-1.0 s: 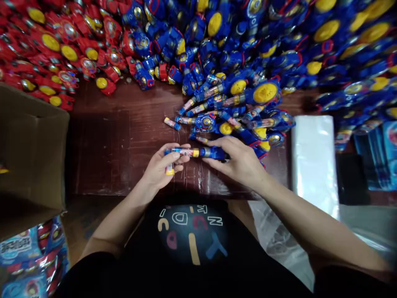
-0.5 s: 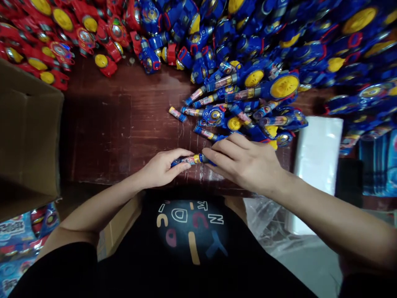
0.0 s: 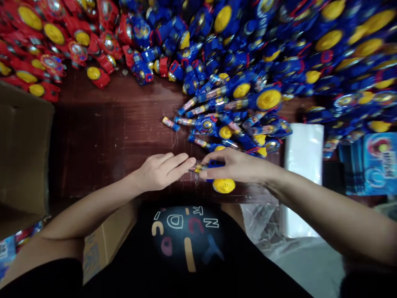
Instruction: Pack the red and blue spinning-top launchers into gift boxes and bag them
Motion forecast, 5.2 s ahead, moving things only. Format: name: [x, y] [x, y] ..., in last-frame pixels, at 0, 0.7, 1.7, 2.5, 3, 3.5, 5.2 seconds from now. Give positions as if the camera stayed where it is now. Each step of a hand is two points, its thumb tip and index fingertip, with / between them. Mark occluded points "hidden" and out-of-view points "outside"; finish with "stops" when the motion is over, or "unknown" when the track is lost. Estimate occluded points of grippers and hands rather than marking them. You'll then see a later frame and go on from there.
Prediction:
blue spinning-top launcher: [220, 172] [218, 151] stops
blue spinning-top launcher: hidden hidden [235, 172] [222, 158] [262, 95] hidden hidden
small tube with yellow and blue ends: [196, 167] [198, 142] stops
small tube with yellow and blue ends: hidden [190, 99] [187, 165] [185, 158] [234, 87] hidden hidden
small tube with yellow and blue ends: [171, 124] [171, 124] [171, 124] hidden hidden [176, 132] hidden
left hand: [183, 168]/[194, 162] [200, 105]/[198, 83] [202, 175]/[200, 167] [161, 171]/[164, 159] [219, 145]/[226, 139] [185, 135]/[178, 126] unknown
right hand: [197, 176]/[200, 171] [304, 112]/[326, 99] [217, 182]/[227, 169] [223, 141]/[215, 145] [257, 104]/[270, 66] [261, 53]/[307, 6] unknown

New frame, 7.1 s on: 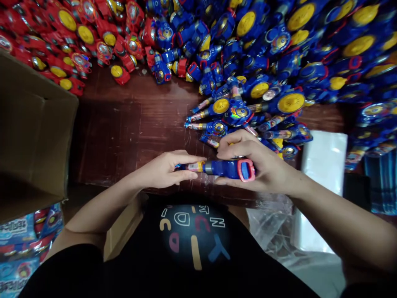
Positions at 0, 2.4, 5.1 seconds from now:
left hand: [198, 175]/[209, 162] [240, 136]/[226, 138] [115, 120]/[114, 115]
right hand: [218, 186]/[217, 160] [321, 135]/[362, 89] [284, 121]/[285, 79]

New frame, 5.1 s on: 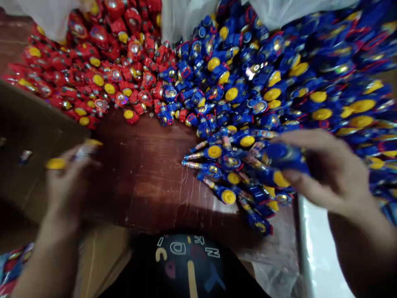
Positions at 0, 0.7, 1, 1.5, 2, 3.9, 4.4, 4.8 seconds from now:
blue spinning-top launcher: [285, 162] [242, 239] [295, 185] hidden hidden hidden hidden hidden
small tube with yellow and blue ends: [86, 150] [205, 229] [254, 154] hidden hidden hidden hidden hidden
small tube with yellow and blue ends: [57, 164] [177, 248] [168, 195] [170, 173] [203, 185] hidden hidden hidden
left hand: [122, 161]/[122, 154] [198, 235]/[214, 226] [187, 188]/[187, 165] [177, 176]/[170, 179] [211, 191]/[209, 187] unknown
right hand: [266, 185]/[260, 158] [233, 235]/[222, 227] [271, 188]/[266, 170] [359, 131]/[394, 134] outside [231, 133]/[231, 119] [197, 107]/[193, 97] [178, 124]/[178, 105]

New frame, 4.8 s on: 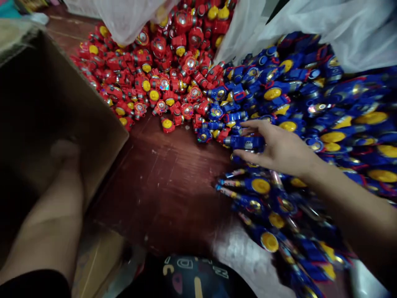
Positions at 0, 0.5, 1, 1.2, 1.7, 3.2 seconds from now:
blue spinning-top launcher: [247, 143] [289, 283] [276, 281] outside [298, 276] outside
small tube with yellow and blue ends: hidden [242, 269] [244, 271] outside [279, 255] [284, 277]
small tube with yellow and blue ends: hidden hidden hidden hidden [209, 233] [257, 267]
right hand: [236, 149]/[237, 129] [276, 293]/[273, 276] [263, 293]/[264, 273] outside [299, 285]/[284, 258] outside

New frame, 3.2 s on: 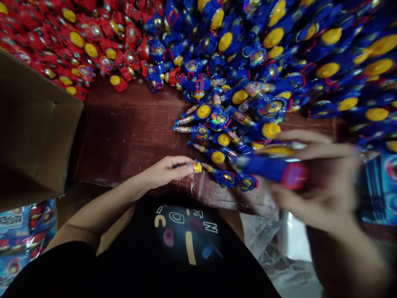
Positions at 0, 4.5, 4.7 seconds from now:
small tube with yellow and blue ends: hidden [142, 129] [165, 150]
left hand: [193, 170]/[198, 169] [148, 131]/[146, 118] [168, 155]/[164, 146]

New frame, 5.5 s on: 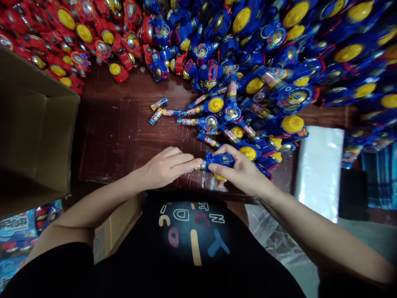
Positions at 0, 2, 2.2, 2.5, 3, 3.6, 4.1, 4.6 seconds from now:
blue spinning-top launcher: hidden hidden [309, 111] [239, 154] [241, 165] [245, 162] [241, 164] [240, 167]
small tube with yellow and blue ends: [156, 117] [157, 127] [177, 136] [203, 152] [206, 163] [206, 157] [206, 160] [221, 169]
left hand: [190, 171]/[201, 161] [154, 133]/[154, 126] [182, 145]/[182, 139] [209, 158]/[210, 155] [209, 171]/[209, 156] [213, 162]/[205, 161] [209, 174]/[214, 158] [210, 177]/[220, 163]

